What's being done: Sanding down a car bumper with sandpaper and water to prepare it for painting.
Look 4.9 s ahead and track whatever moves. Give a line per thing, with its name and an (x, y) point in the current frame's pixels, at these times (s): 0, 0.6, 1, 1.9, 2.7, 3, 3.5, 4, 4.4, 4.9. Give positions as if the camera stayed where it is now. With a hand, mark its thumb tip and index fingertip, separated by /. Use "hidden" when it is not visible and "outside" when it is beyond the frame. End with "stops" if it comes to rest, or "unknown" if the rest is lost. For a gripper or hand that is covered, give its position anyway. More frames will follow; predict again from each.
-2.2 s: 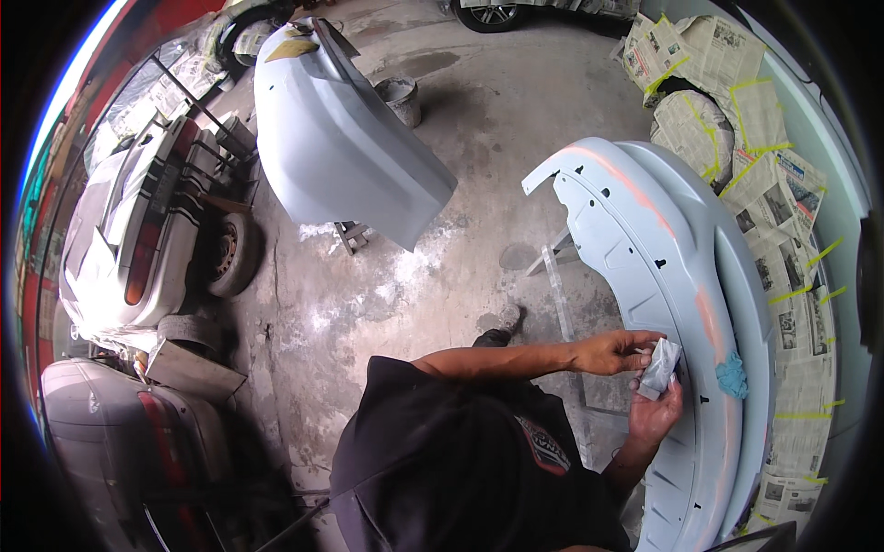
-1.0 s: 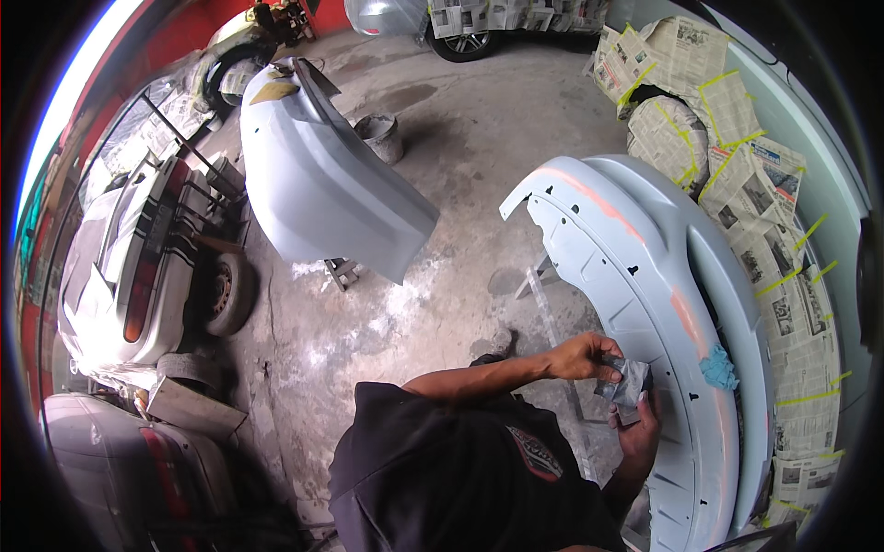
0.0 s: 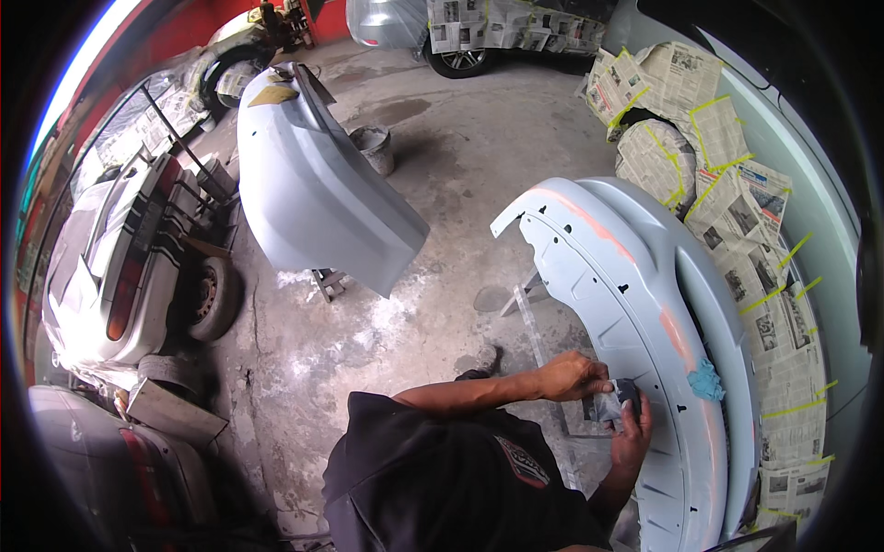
sanding block wrapped in grey sandpaper: (617, 402) (616, 380) (623, 390) (620, 387) (617, 392) (612, 399) (615, 392) (616, 396) (629, 418) (607, 452)
left hand: (605, 392)/(602, 381) (602, 381)/(610, 367) (601, 416)/(630, 380) (610, 380)/(628, 363) (610, 394)/(622, 371) (611, 394)/(618, 381) (612, 397)/(615, 381) (609, 396)/(610, 383) (633, 402)/(634, 389) (684, 397)/(699, 383)
right hand: (628, 403)/(632, 385) (630, 399)/(633, 386) (640, 388)/(636, 383) (613, 400)/(632, 382) (603, 410)/(607, 393) (629, 406)/(618, 387) (601, 405)/(610, 394) (600, 402)/(610, 392) (619, 417)/(631, 408) (595, 452)/(609, 449)

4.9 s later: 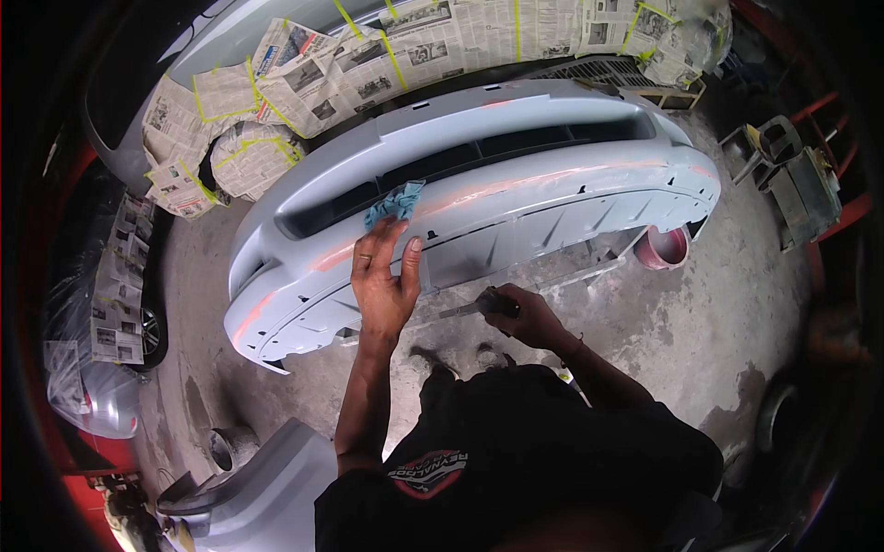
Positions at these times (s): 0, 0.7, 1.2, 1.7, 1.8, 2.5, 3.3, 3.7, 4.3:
sanding block wrapped in grey sandpaper: (496, 304) (518, 367) (533, 409) (469, 424) (479, 413) (537, 449) (580, 399) (584, 259) (632, 165)
blue cloth: (395, 204) (423, 199) (524, 235) (560, 423) (567, 408) (629, 355) (389, 223) (474, 183) (412, 175)
left hand: (418, 245)/(403, 223) (442, 200)/(437, 177) (542, 244)/(547, 228) (559, 427)/(566, 420) (559, 419)/(565, 411) (631, 364)/(631, 352) (393, 225)/(408, 205) (480, 185)/(482, 169) (427, 161)/(428, 154)
right hand: (491, 322)/(494, 300) (507, 374)/(522, 361) (529, 411)/(539, 404) (476, 423)/(472, 422) (480, 412)/(479, 410) (541, 446)/(542, 441) (585, 389)/(585, 385) (581, 266)/(597, 248) (621, 164)/(637, 158)

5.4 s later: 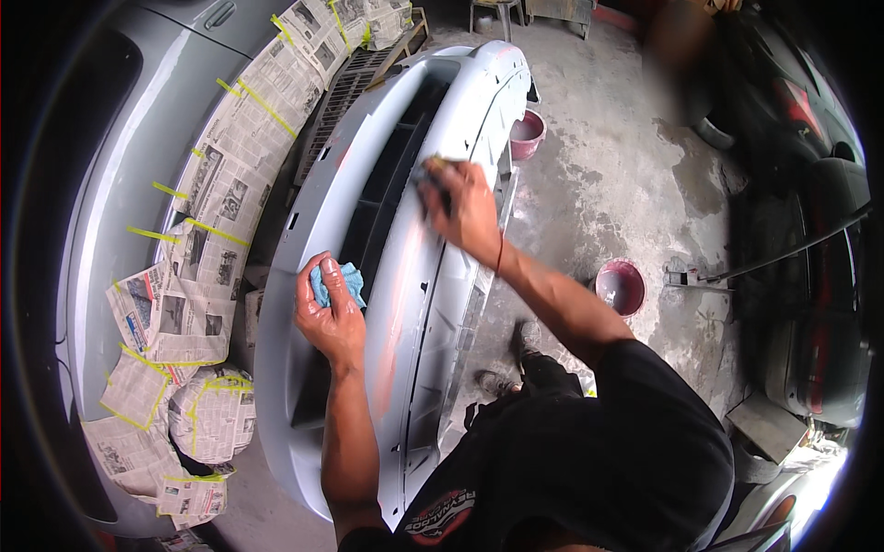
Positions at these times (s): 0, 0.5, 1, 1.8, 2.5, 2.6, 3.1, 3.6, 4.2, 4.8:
sanding block wrapped in grey sandpaper: (434, 175) (457, 118) (420, 201) (403, 288) (396, 311) (406, 240) (453, 127) (423, 185) (384, 292) (370, 338)
blue cloth: (337, 284) (346, 281) (347, 286) (347, 276) (337, 277) (336, 279) (334, 279) (336, 286) (340, 269) (249, 350)
left hand: (327, 258)/(328, 253) (339, 261)/(337, 257) (342, 265)/(340, 261) (342, 256)/(337, 250) (324, 259)/(320, 253) (326, 255)/(326, 251) (322, 257)/(322, 253) (323, 263)/(322, 258) (338, 233)/(339, 245) (267, 331)/(263, 344)
right hand: (427, 187)/(429, 166) (455, 124)/(458, 107) (418, 214)/(417, 188) (407, 244)/(401, 218) (404, 311)/(387, 294) (410, 260)/(397, 239) (446, 146)/(446, 131) (418, 196)/(418, 171) (401, 302)/(384, 289) (390, 327)/(371, 310)

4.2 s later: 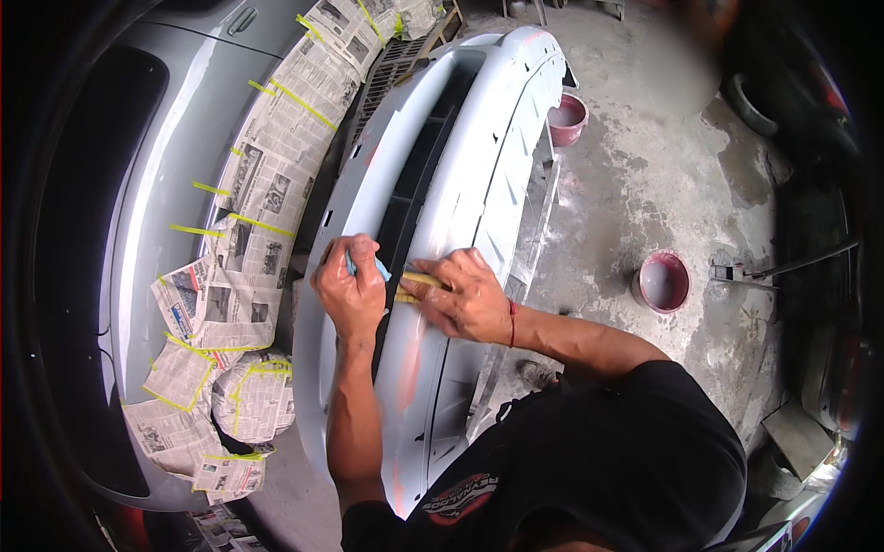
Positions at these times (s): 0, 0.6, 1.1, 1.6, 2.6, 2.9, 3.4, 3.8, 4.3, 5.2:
sanding block wrapped in grey sandpaper: (414, 287) (398, 332) (448, 198) (479, 135) (438, 261) (415, 266) (479, 139) (483, 129) (486, 121) (510, 80)
blue cloth: (367, 266) (284, 340) (378, 347) (384, 343) (385, 352) (386, 347) (391, 339) (390, 341) (386, 341) (385, 325)
left hand: (365, 232)/(367, 242) (302, 322)/(298, 334) (422, 366)/(382, 328) (425, 363)/(384, 323) (427, 375)/(385, 333) (430, 366)/(385, 323) (430, 362)/(386, 320) (432, 363)/(387, 321) (427, 363)/(388, 323) (406, 318)/(382, 302)
right hand: (431, 297)/(414, 284) (419, 321)/(400, 305) (450, 230)/(441, 206) (464, 156)/(468, 136) (443, 280)/(429, 259) (427, 264)/(416, 242) (464, 163)/(465, 145) (474, 151)/(471, 135) (475, 143)/(473, 123) (498, 95)/(499, 82)

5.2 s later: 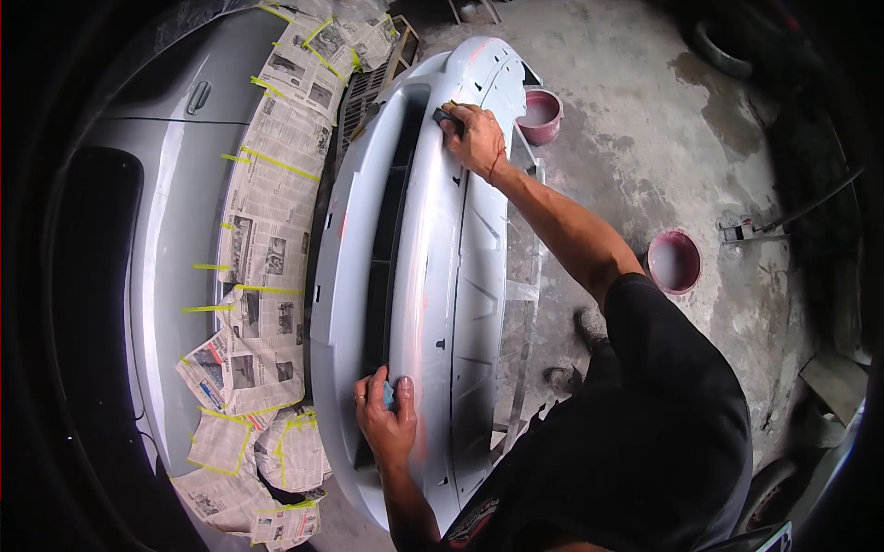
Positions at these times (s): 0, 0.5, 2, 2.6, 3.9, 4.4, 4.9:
sanding block wrapped in grey sandpaper: (449, 119) (453, 99) (430, 137) (446, 109) (441, 121) (431, 177) (430, 248)
blue cloth: (388, 396) (387, 405) (383, 413) (383, 414) hidden hidden hidden
left hand: (405, 387)/(381, 375) (409, 394)/(384, 383) (390, 403)/(375, 398) (402, 404)/(374, 396) (382, 380)/(382, 375) (379, 378)/(382, 365) (379, 379)/(382, 364)
right hand: (441, 139)/(440, 124) (453, 110)/(447, 98) (435, 131)/(433, 119) (444, 117)/(442, 108) (436, 139)/(431, 122) (425, 194)/(425, 173) (427, 268)/(427, 238)

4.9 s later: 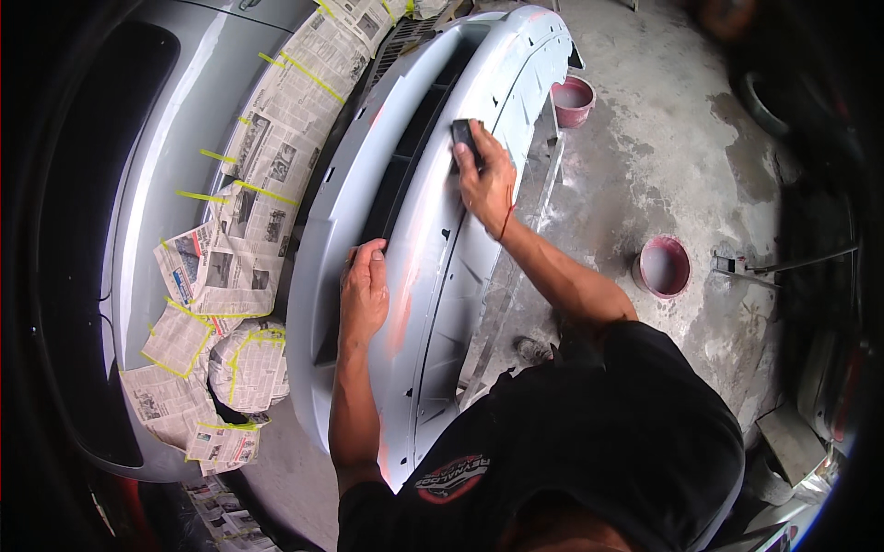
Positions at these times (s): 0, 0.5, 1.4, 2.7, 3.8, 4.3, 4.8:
sanding block wrapped in grey sandpaper: (466, 141) (419, 234) (516, 68) (626, 91) (526, 41) (451, 248) (398, 227)
blue cloth: hidden (359, 273) (408, 279) hidden (507, 46) (487, 52) (488, 52)
left hand: (375, 252)/(381, 242) (348, 259)/(344, 242) (422, 287)/(406, 282) (482, 174)/(464, 148) (551, 28)/(517, 34) (449, 217)/(435, 277) (410, 214)/(387, 234)
right hand: (457, 157)/(465, 132) (442, 218)/(421, 191) (515, 79)/(507, 66) (621, 89)/(616, 81) (522, 47)/(507, 78) (479, 46)/(449, 45) (485, 46)/(457, 50)

